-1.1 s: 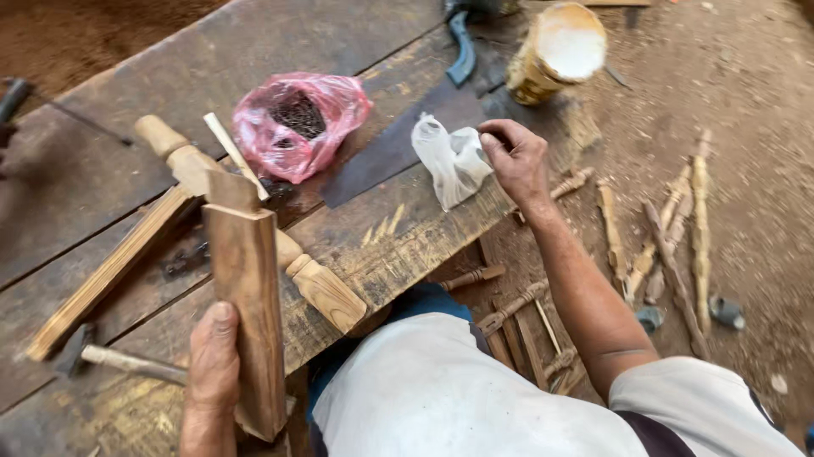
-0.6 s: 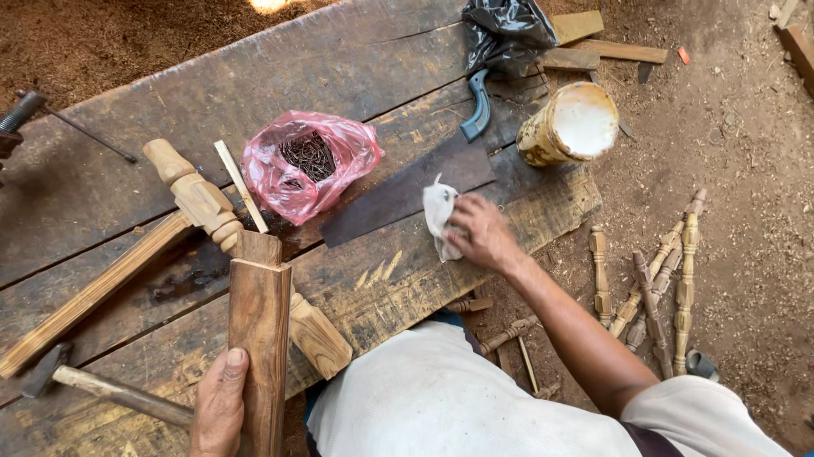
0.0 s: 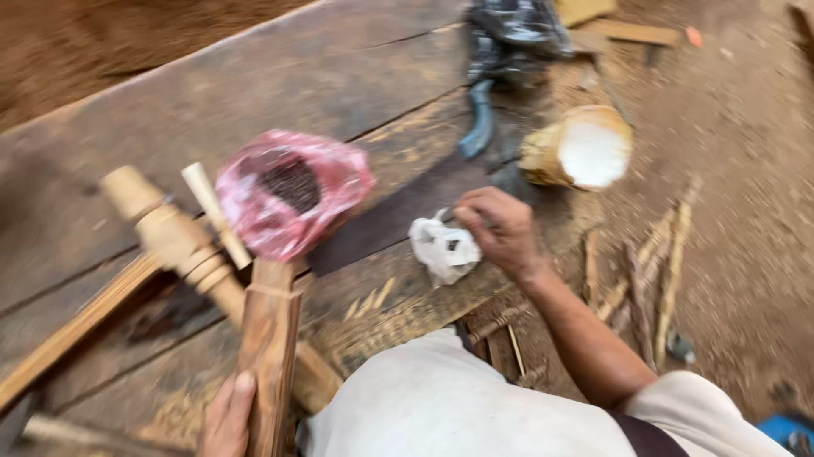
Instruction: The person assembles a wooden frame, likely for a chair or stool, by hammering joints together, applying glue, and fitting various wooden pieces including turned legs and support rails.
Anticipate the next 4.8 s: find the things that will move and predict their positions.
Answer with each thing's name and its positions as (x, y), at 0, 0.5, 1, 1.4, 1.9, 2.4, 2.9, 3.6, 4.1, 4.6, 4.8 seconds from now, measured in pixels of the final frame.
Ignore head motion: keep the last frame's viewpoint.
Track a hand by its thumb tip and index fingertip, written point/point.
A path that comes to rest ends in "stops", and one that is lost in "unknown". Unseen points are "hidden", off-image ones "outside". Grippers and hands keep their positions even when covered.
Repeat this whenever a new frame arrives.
flat wooden rail with tenon: (268, 362) (290, 332) (291, 364) (262, 448) outside outside outside (248, 446) (262, 455) outside outside
small white plastic bag of nails: (444, 249) (484, 244) (484, 244) (395, 293) (394, 282) (415, 267) (415, 267) (415, 267) (415, 267) (396, 263) (413, 259)
pink plastic bag of nails: (293, 193) (293, 193) (293, 193) (293, 193) (293, 193) (293, 193) (212, 232) (203, 214) stops
hand saw with blue handle: (410, 203) (410, 203) (410, 203) (410, 203) (410, 203) (410, 203) (410, 203) (392, 222) (357, 134) (333, 187) (333, 187)
left hand: (248, 372)/(262, 361) (306, 312)/(309, 312) (266, 377)/(269, 369) outside outside outside outside outside outside outside outside
right hand: (459, 213)/(461, 210) (506, 280)/(505, 279) (501, 247)/(506, 240) (416, 256)/(410, 238) (409, 271)/(400, 251) (333, 213)/(333, 190) (198, 250)/(183, 216) (454, 179)/(475, 168) (405, 58)/(395, 55) (372, 304)/(377, 262) (425, 245)/(427, 250)

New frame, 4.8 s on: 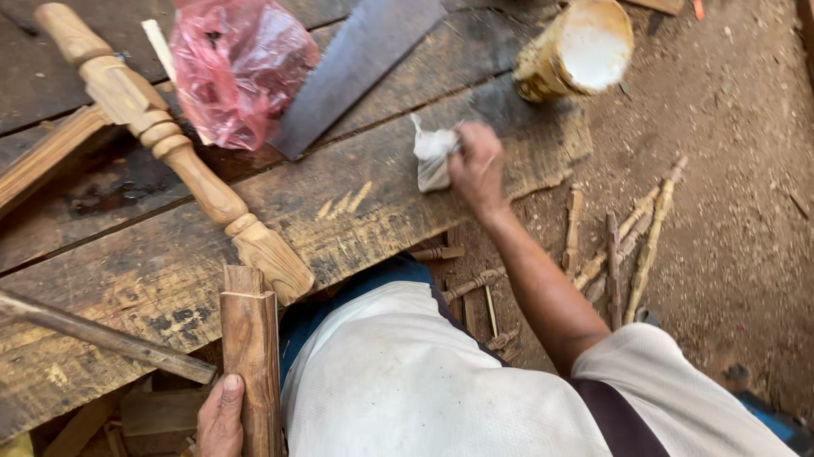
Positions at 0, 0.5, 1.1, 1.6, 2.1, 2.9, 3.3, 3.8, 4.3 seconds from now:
flat wooden rail with tenon: (252, 371) outside outside outside outside outside outside outside (254, 431)
small white plastic bag of nails: (436, 156) hidden hidden hidden (401, 333) stops
left hand: (234, 374)/(254, 370) outside outside outside outside outside outside outside (258, 419)/(253, 405)
right hand: (449, 137)/(451, 143) (538, 229)/(541, 236) (408, 389)/(412, 373) (425, 408)/(429, 395) (413, 400)/(416, 388) (352, 445)/(353, 437) (353, 446)/(354, 436) outside/(335, 453) (333, 414)/(321, 406)

